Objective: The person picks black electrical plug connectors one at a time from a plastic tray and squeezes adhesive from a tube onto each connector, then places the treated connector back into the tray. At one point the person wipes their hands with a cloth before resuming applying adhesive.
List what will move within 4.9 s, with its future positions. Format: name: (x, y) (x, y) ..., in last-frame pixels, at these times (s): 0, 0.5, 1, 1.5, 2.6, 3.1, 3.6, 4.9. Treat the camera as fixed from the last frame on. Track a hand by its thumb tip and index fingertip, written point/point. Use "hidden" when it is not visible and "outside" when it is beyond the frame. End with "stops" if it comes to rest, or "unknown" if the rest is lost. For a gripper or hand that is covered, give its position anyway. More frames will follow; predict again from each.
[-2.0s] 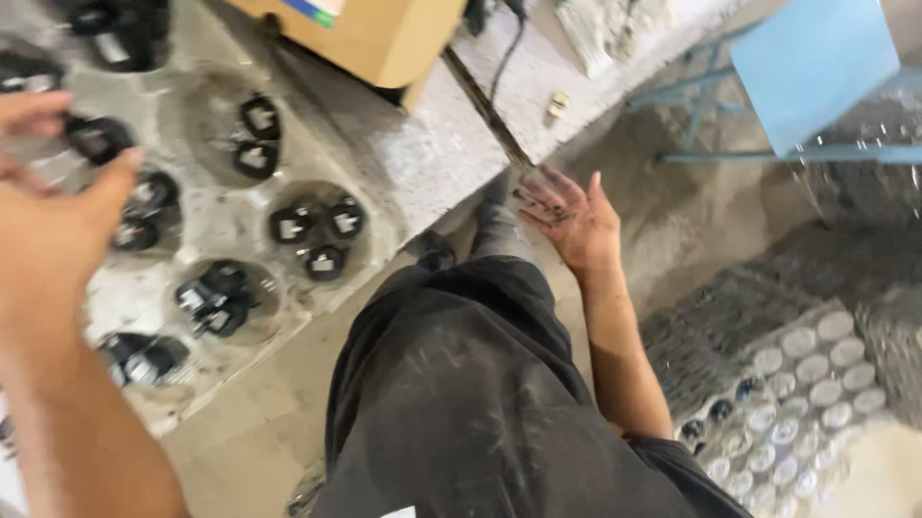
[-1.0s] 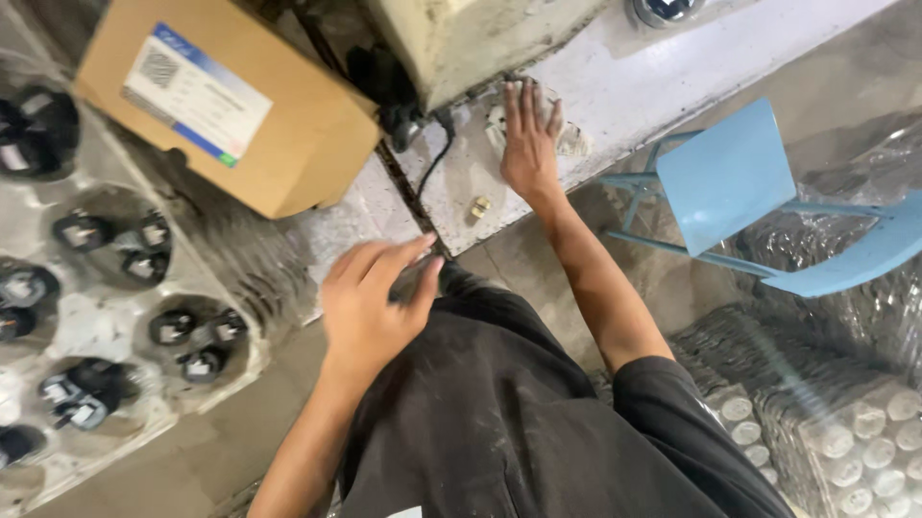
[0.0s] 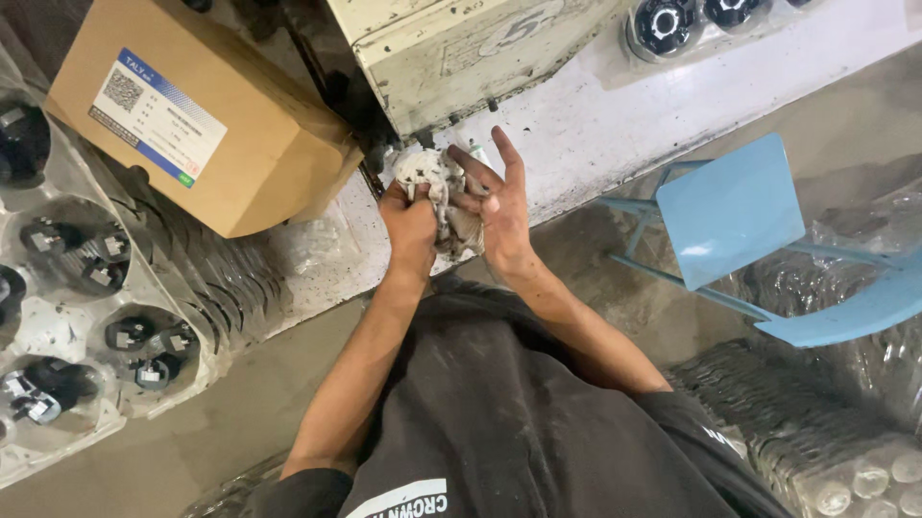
stained white cloth: (432, 190) (451, 193) (401, 170) (423, 201) (380, 194) stops
white and blue adhesive tube: hidden (479, 171) (479, 171) (479, 171) (469, 166) (414, 257) (232, 359) (66, 418)
black plug connector: (43, 237) (43, 237) (43, 237) (43, 237) (43, 237) (43, 237) (43, 237) outside
left hand: (426, 153)/(427, 127) (443, 212)/(447, 171) (408, 163)/(399, 138) (421, 207)/(422, 176) (400, 229)/(379, 196) (390, 270)/(366, 248) (154, 404)/(145, 392) outside
right hand: (480, 179)/(493, 96) (533, 139)/(431, 126) (536, 141)/(389, 158) (484, 166)/(391, 164) (443, 163)/(463, 138) (417, 274)/(423, 241) (261, 365)/(270, 322) (22, 458)/(41, 423)

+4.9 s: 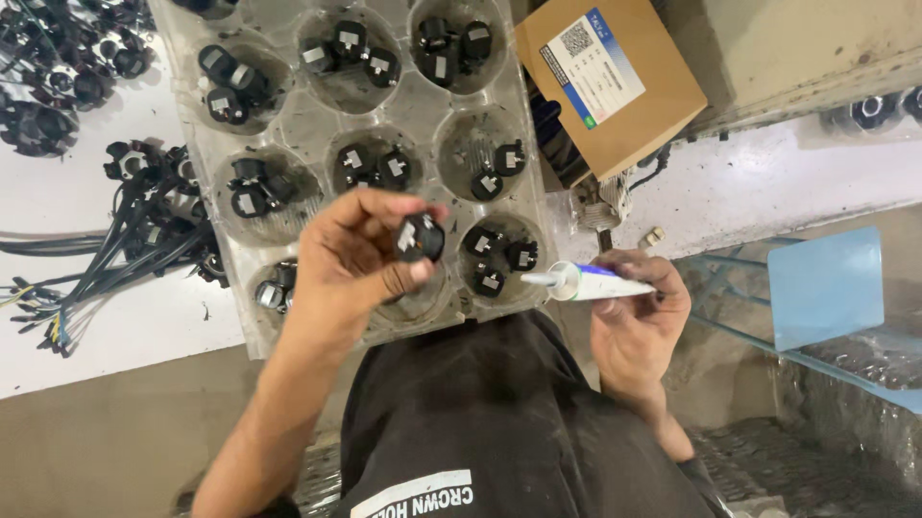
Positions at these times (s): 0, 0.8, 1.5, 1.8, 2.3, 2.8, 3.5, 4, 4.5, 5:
white and blue adhesive tube: (594, 283) (497, 306) (486, 309) (488, 306) (492, 313) (514, 326) (502, 323) (492, 324) (701, 286) (780, 229)
black plug connector: (418, 237) (413, 274) (413, 276) (418, 274) (415, 275) (441, 296) (440, 299) (427, 302) (449, 123) (486, 127)
black plug connector: (393, 168) (393, 168) (393, 168) (393, 168) (393, 168) (393, 168) (393, 168) (393, 168) (403, 166) (413, 165)
left hand: (432, 268)/(413, 206) (372, 292)/(355, 239) (375, 299)/(359, 242) (380, 300)/(363, 241) (385, 299)/(362, 246) (399, 322)/(395, 269) (394, 325)/(398, 278) (371, 321)/(395, 278) (441, 152)/(433, 110) (487, 148)/(488, 104)
right hand: (600, 302)/(626, 276) (499, 314)/(532, 311) (496, 338)/(525, 315) (498, 333)/(526, 316) (507, 326)/(527, 322) (514, 339)/(553, 337) (507, 339)/(537, 339) (504, 332)/(532, 333) (700, 320)/(737, 303) (809, 250)/(824, 232)

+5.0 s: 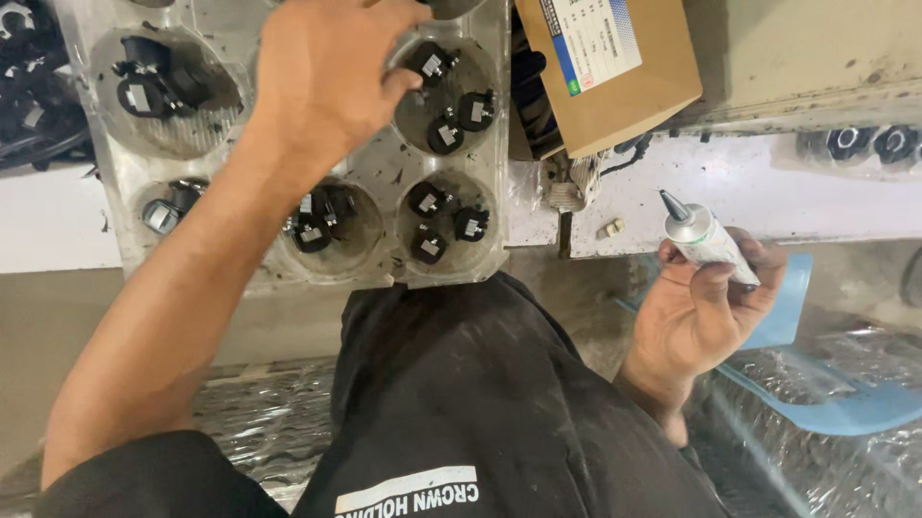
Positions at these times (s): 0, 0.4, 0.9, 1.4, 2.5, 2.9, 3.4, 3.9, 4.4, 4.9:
white and blue adhesive tube: (706, 242) (695, 233) (487, 255) (373, 288) (368, 278) (372, 271) (385, 265) (392, 262) (401, 254) (494, 233)
black plug connector: (332, 93) (352, 96) (276, 170) (226, 222) (227, 210) (253, 214) (272, 224) (272, 221) (253, 213) (315, 99)
left hand: (409, 82)/(414, 23) (366, 129)/(350, 72) (281, 201)/(248, 129) (221, 252)/(186, 182) (231, 243)/(195, 166) (259, 244)/(243, 173) (255, 249)/(274, 192) (235, 239)/(289, 194) (217, 231)/(274, 186) (320, 118)/(308, 68)
right hand: (728, 270)/(747, 253) (720, 252)/(732, 236) (512, 279)/(533, 248) (378, 307)/(423, 311) (388, 280)/(398, 300) (388, 281)/(415, 294) (392, 278)/(429, 287) (404, 272)/(431, 281) (415, 264)/(448, 275) (495, 255)/(550, 256)

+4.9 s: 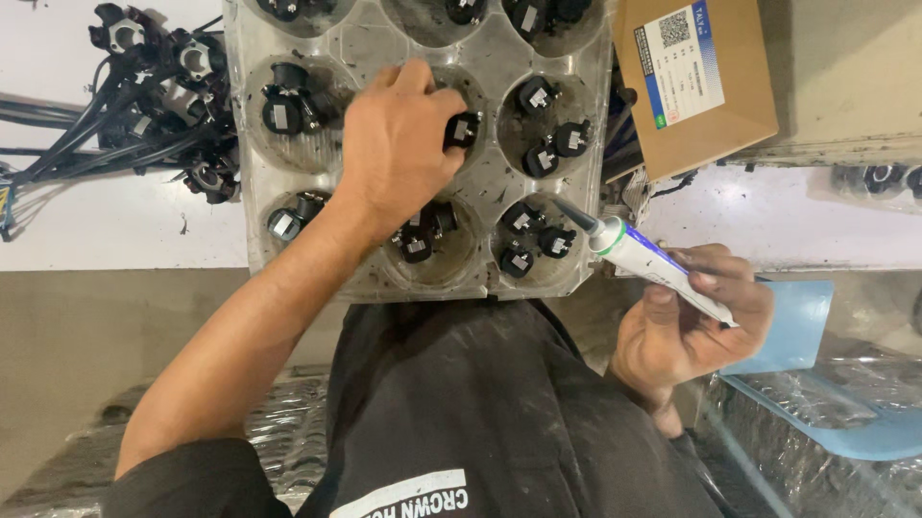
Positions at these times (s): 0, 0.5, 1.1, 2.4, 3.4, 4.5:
white and blue adhesive tube: (648, 262) (663, 229) (627, 235) (588, 312) (617, 299) (596, 285)
black plug connector: (414, 133) (423, 130) (442, 211) (468, 252) (494, 253) (473, 241)
left hand: (457, 147)/(459, 104) (440, 151)/(414, 99) (459, 241)/(441, 162) (454, 283)/(459, 215) (486, 286)/(492, 227) (465, 259)/(466, 206)
right hand: (657, 282)/(702, 285) (689, 250)/(711, 238) (653, 266)/(667, 240) (617, 316)/(638, 333) (628, 315)/(670, 325) (605, 295)/(653, 309)

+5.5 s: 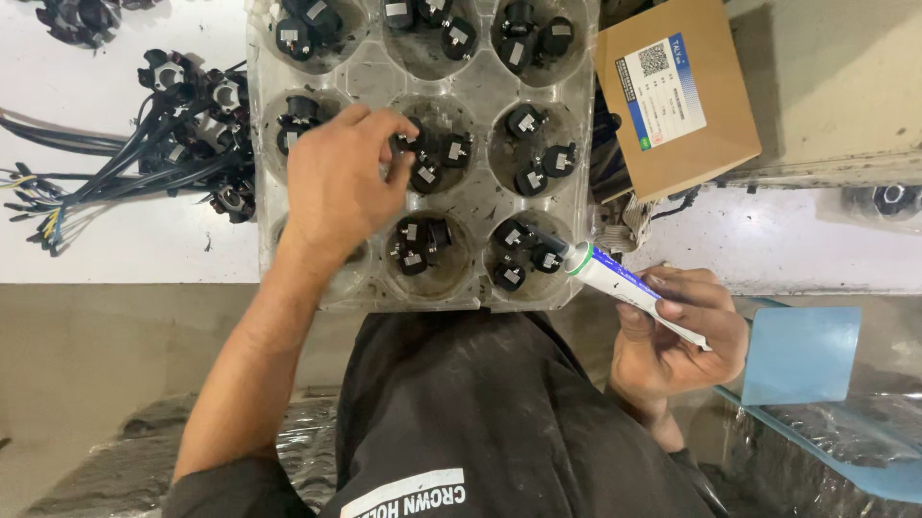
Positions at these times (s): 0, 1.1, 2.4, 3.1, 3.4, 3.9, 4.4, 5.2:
white and blue adhesive tube: (622, 285) (565, 302) (550, 300) (558, 301) (573, 307) (565, 302) (565, 295) (631, 304)
black plug connector: (403, 141) (446, 233) (448, 238) (452, 239) (479, 260) (473, 260) (471, 258) (399, 124)
left hand: (407, 165)/(408, 140) (457, 258)/(441, 192) (436, 263)/(439, 198) (454, 267)/(447, 200) (464, 282)/(469, 226) (453, 277)/(468, 232) (444, 267)/(463, 226) (381, 135)/(390, 83)
right hand: (624, 301)/(673, 307) (576, 312)/(622, 323) (584, 313)/(599, 330) (581, 309)/(605, 330) (590, 312)/(617, 334) (576, 306)/(597, 328) (577, 302)/(610, 324) (635, 320)/(680, 336)

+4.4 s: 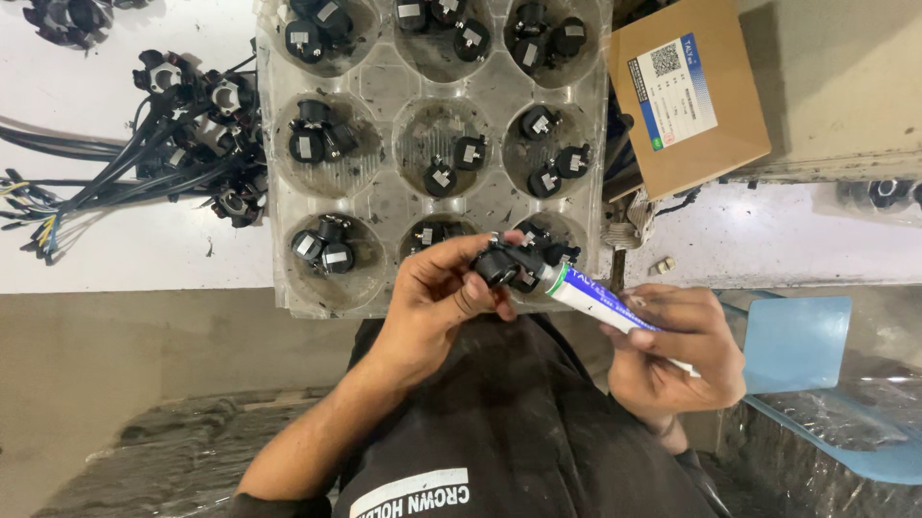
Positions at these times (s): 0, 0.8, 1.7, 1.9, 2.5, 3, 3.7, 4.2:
white and blue adhesive tube: (599, 302) (664, 311) (588, 252) (556, 262) (484, 326) (608, 389) (795, 440) (829, 424)
black plug connector: (496, 263) (415, 128) stops
black plug connector: (340, 138) hidden hidden (314, 155) (338, 278) (504, 326) (729, 353) (772, 348)
left hand: (481, 277)/(496, 234) (409, 142)/(419, 90) (325, 154)/(321, 120) (319, 183)/(310, 147) (353, 305)/(335, 236) (506, 348)/(511, 297) (723, 375)/(738, 326) (762, 363)/(785, 320)
right hand: (611, 310)/(646, 332) (670, 327)/(714, 342) (614, 273)/(627, 259) (564, 293)/(594, 274) (486, 353)/(526, 349) (608, 413)/(648, 419) (799, 450)/(842, 474) (837, 431)/(867, 458)

